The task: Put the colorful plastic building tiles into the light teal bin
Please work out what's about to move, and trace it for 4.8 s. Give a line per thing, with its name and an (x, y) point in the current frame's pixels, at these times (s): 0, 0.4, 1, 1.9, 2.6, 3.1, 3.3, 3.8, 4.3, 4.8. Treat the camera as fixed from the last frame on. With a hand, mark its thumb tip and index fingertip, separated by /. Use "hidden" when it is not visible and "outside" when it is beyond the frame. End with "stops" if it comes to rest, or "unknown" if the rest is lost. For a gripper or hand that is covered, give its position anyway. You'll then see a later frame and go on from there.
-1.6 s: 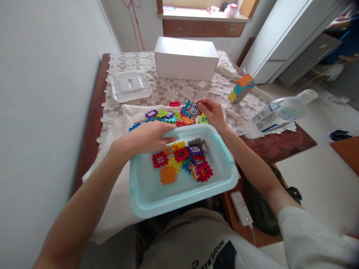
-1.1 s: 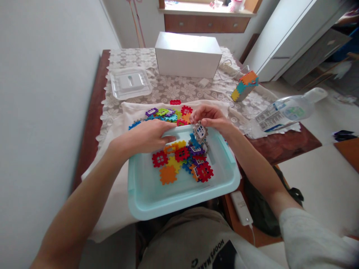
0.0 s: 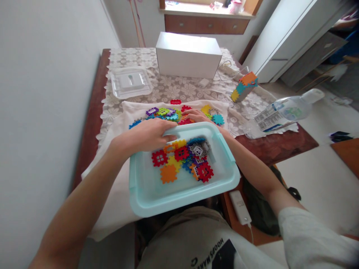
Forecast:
red building tiles: hidden (190, 116) (195, 145) (184, 158) stops
orange building tiles: hidden hidden hidden (195, 120) (201, 109) (200, 128) (200, 130) (199, 133) (180, 153) (180, 153)

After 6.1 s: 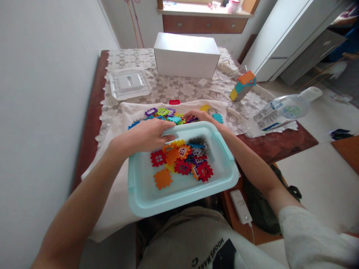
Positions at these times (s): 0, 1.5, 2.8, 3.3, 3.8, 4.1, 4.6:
green and purple window tiles: (191, 119) (196, 114) (198, 131) (181, 172) stops
red and lime building tiles: hidden (185, 118) (185, 118) (186, 120) (192, 118) (194, 114) (206, 110)
right hand: (189, 129)/(184, 122) (192, 112)/(193, 109) (204, 112)/(199, 115) (188, 128)/(182, 120) (188, 125)/(187, 121) (193, 108)/(196, 112) (214, 100)/(203, 108)

